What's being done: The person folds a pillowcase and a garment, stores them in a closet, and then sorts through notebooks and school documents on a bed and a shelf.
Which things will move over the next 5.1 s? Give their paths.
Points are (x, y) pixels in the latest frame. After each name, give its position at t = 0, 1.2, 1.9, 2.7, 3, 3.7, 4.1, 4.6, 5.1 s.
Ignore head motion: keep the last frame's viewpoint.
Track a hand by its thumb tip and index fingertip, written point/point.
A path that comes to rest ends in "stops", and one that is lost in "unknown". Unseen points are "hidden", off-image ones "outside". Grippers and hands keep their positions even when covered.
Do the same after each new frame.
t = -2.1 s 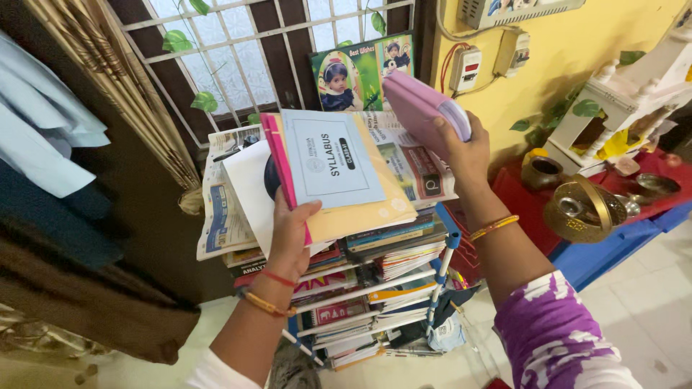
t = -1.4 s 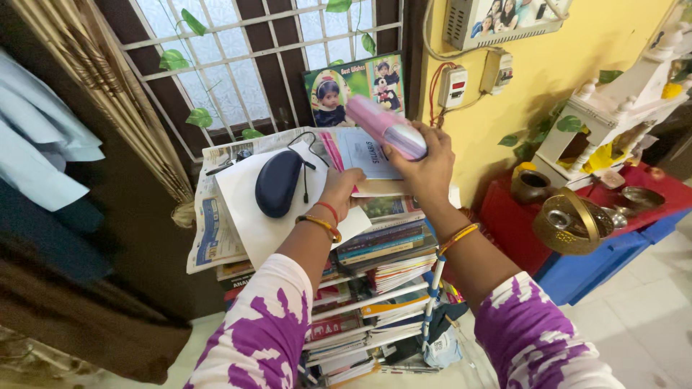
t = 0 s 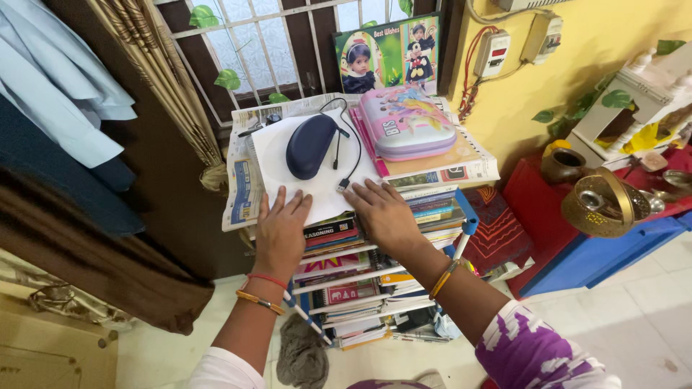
left hand: (295, 217)/(308, 195) outside outside outside outside outside outside outside outside
right hand: (360, 215)/(345, 189) outside outside outside outside outside outside outside outside

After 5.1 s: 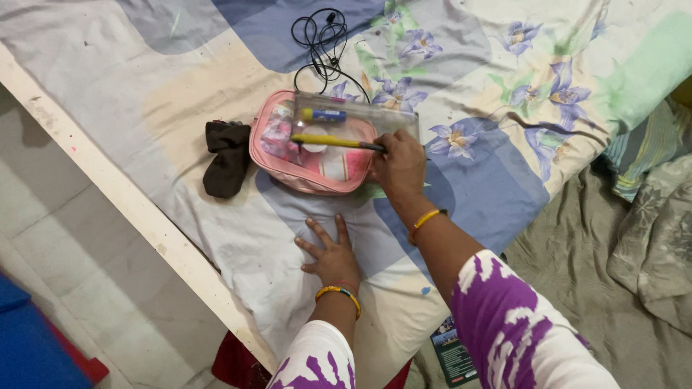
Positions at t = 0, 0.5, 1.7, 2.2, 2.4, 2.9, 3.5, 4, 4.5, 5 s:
black pen: (374, 147) (403, 164) (401, 116) (377, 192) (368, 186) (444, 195) (446, 287) outside hidden hidden
clear pouch with yellow zipper: (355, 123) (456, 177) (459, 173) (459, 173) (459, 173) (454, 166) (426, 284) outside outside hidden
black wired earphones: (323, 45) (323, 45) (380, 90) (393, 155) (394, 156) (429, 162) (423, 247) outside hidden hidden
left hand: (338, 252)/(337, 214) (338, 260)/(336, 209) (335, 266)/(331, 208) (349, 273)/(329, 205) (351, 280)/(332, 211) (360, 284)/(328, 207) (357, 292)/(327, 249) outside outside unknown
right hand: (381, 153)/(380, 145) (403, 171)/(406, 155) (391, 116)/(389, 108) (362, 197)/(371, 193) (352, 189)/(360, 197) (434, 198)/(452, 191) (428, 286)/(434, 278) outside unknown

